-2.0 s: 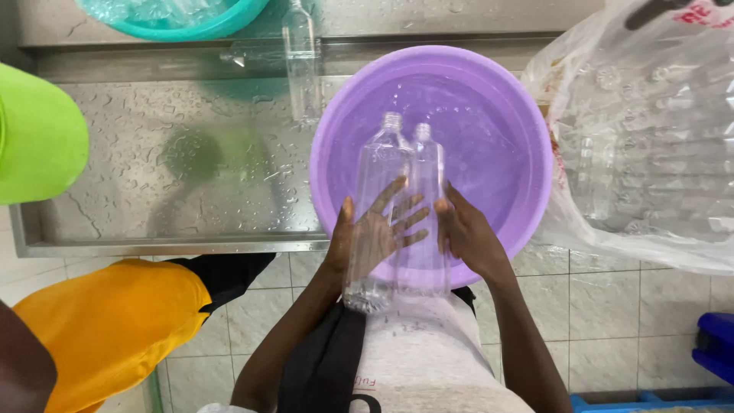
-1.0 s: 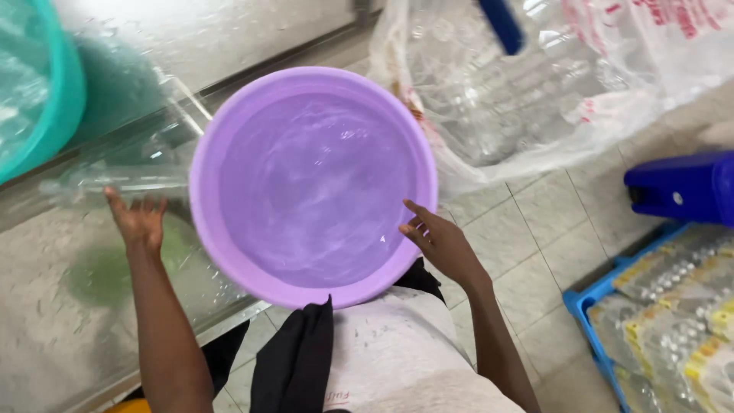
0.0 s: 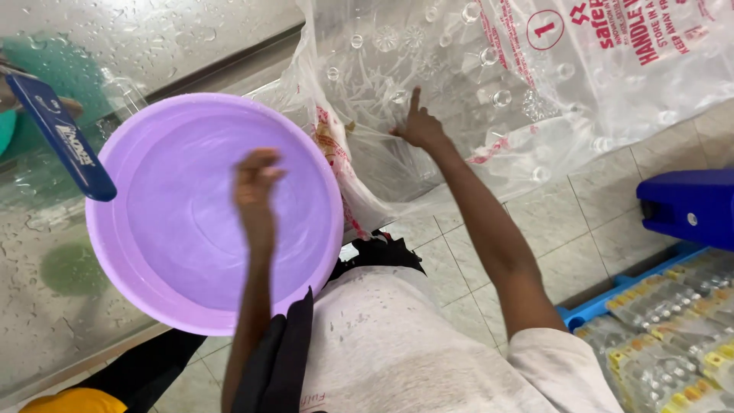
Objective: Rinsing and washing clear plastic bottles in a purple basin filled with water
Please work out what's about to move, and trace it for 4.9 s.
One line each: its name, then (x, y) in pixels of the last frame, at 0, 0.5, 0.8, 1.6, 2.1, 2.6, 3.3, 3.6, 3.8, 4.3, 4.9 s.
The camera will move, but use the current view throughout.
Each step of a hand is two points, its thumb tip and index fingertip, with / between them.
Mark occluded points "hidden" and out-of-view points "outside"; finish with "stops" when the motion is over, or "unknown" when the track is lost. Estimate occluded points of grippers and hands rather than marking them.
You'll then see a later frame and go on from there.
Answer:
clear plastic bottle: (407, 126) (394, 112) (307, 160) (172, 169) (162, 169) (173, 179) (193, 206) (180, 208) (197, 211) (197, 222) (155, 217)
left hand: (278, 171)/(264, 155) (390, 153)/(351, 100) (306, 169)/(288, 124) (234, 181)/(204, 161) (214, 175)/(211, 161) (230, 195)/(216, 175) (198, 194)/(217, 171) (233, 229)/(190, 178) (226, 232)/(177, 198) (181, 251)/(194, 196) (255, 235)/(240, 201)
right hand: (388, 130)/(417, 88) (376, 154)/(457, 93) (361, 180)/(412, 124) (284, 198)/(260, 203) (275, 202)/(250, 205) (286, 205)/(261, 209) (275, 248)/(259, 239) (333, 230)/(319, 237) (377, 198)/(364, 201) (466, 62)/(499, 49) (441, 91)/(463, 63)

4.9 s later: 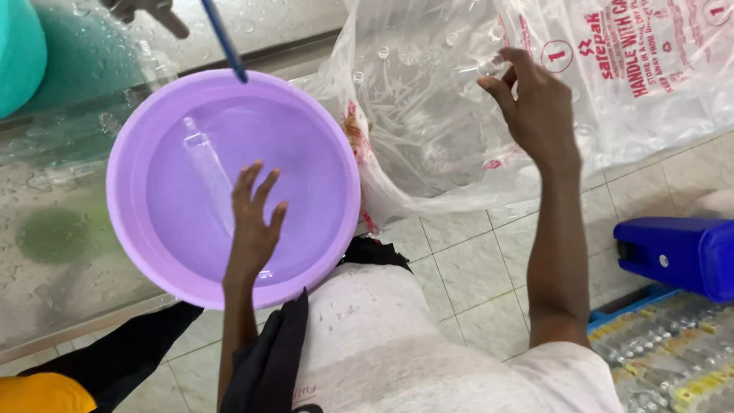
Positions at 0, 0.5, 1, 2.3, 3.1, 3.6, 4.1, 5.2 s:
clear plastic bottle: hidden (271, 191) (237, 240) stops
clear plastic bottle: (470, 103) (203, 292) (83, 288) (82, 234) (113, 222) (114, 224) (114, 230) (295, 158)
left hand: (286, 203)/(277, 170) (279, 202)/(250, 182) (298, 197)/(238, 150) (265, 170)/(296, 150) (269, 170)/(287, 152) (268, 175)/(281, 152) (269, 196)/(281, 159) (313, 156)/(269, 130)
right hand: (481, 78)/(500, 58) (274, 115)/(267, 93) (278, 105)/(287, 113) (308, 170)/(286, 178) (319, 175)/(301, 182) (310, 176)/(293, 182) (287, 199)/(275, 203) (440, 110)/(436, 97)

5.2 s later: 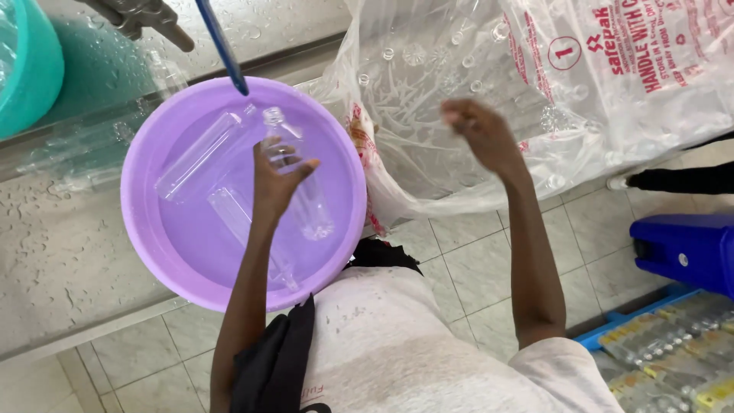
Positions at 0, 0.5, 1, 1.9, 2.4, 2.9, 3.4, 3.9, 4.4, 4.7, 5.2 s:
clear plastic bottle: (298, 178) (298, 243) stops
clear plastic bottle: hidden hidden (407, 83) (252, 169) (253, 163) stops
clear plastic bottle: hidden hidden hidden hidden hidden hidden (427, 17) (286, 176) (150, 298) (197, 205) (214, 183)
clear plastic bottle: hidden hidden hidden hidden hidden hidden hidden (348, 181) (323, 180) (301, 157) (304, 150)
left hand: (318, 164)/(275, 138) (281, 170)/(219, 157) (343, 197)/(352, 179) (256, 156)/(227, 141) (263, 195)/(233, 181) (273, 196)/(255, 180) (278, 208)/(269, 187) (294, 220)/(285, 175) (72, 273)/(165, 237) (258, 242)/(221, 207) (251, 230)/(201, 204)
right hand: (444, 119)/(440, 105) outside (450, 102)/(476, 71) (403, 14)/outside outside (390, 52)/(411, 14) (408, 36)/outside (334, 100)/(336, 102) (246, 99)/(248, 86) (301, 140)/(310, 119) (426, 96)/(446, 69)

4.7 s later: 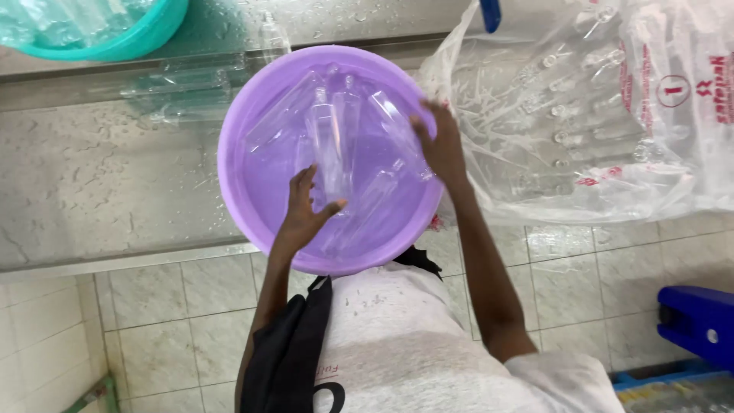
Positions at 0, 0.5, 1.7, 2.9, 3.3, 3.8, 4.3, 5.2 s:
clear plastic bottle: (329, 149) (351, 132) (351, 132) (322, 151) (340, 151) (337, 144) (330, 155) (324, 161)
clear plastic bottle: (401, 135) (404, 130) (404, 130) (396, 143) (402, 140) (397, 126) (387, 119) (389, 132)
clear plastic bottle: hidden hidden (525, 125) (364, 150) (382, 147) (377, 134) (367, 137) (365, 148)
left hand: (344, 206)/(314, 166) (334, 195)/(296, 159) (338, 185)/(308, 161) (379, 163)/(324, 122) (365, 150)/(322, 120) (354, 133)/(309, 109) (339, 138)/(297, 128) (339, 148)/(302, 138)
right hand: (412, 118)/(420, 102) (526, 107)/(553, 85) (548, 116)/(556, 68) (386, 139)/(414, 114) (374, 135)/(397, 102) (371, 131)/(388, 101) (352, 132)/(379, 97) (350, 138)/(377, 106)

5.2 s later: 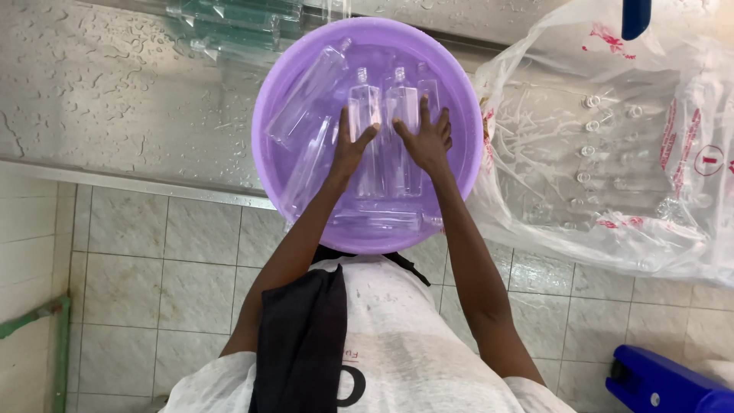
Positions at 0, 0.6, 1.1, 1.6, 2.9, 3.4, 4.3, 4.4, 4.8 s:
clear plastic bottle: (403, 135) (397, 136) (390, 135) (391, 140) stops
left hand: (380, 127)/(343, 108) (380, 133)/(341, 114) (376, 134)/(337, 110) (377, 128)/(356, 137) (374, 139)/(355, 134) (379, 132)/(351, 139) (375, 137)/(354, 132) (375, 136)/(353, 134) (370, 136)/(345, 121)
right hand: (392, 121)/(425, 97) (381, 126)/(416, 100) (377, 129)/(409, 104) stops

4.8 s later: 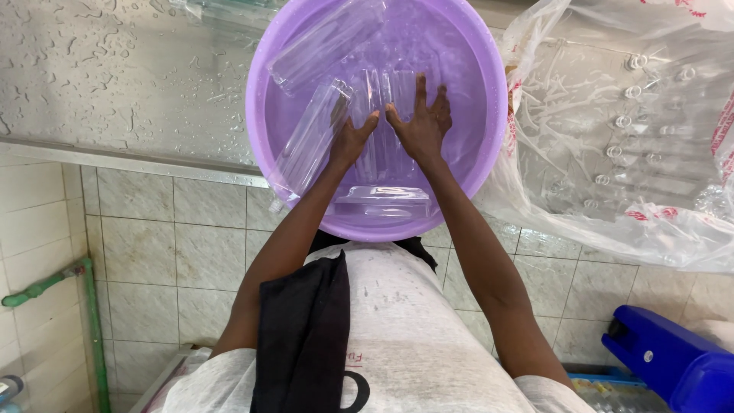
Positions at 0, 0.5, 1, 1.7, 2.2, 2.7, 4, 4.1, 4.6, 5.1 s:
clear plastic bottle: (366, 119) (366, 120) (366, 119) (366, 118) (367, 118) (366, 119) (367, 118) (367, 118) (365, 119) (380, 107)
clear plastic bottle: (399, 119) (400, 119) (400, 116) (400, 116) (401, 115) (400, 116) (399, 115) (400, 115) (400, 115) (416, 107)
left hand: (377, 112)/(349, 92) (380, 116)/(354, 98) (379, 118)/(349, 99) (384, 122)/(357, 108) (385, 126)/(354, 113) (385, 119)/(353, 108) (385, 117)/(359, 103) (385, 117)/(362, 105) (382, 119)/(356, 109) (394, 122)/(354, 80)
right hand: (387, 107)/(424, 73) (389, 105)/(425, 74) (388, 107)/(425, 74) (386, 106)/(424, 75) (386, 105)/(423, 76) (385, 107)/(423, 75) (385, 104)/(422, 75) (384, 105)/(422, 75) (386, 104)/(423, 76) (404, 119)/(445, 79)

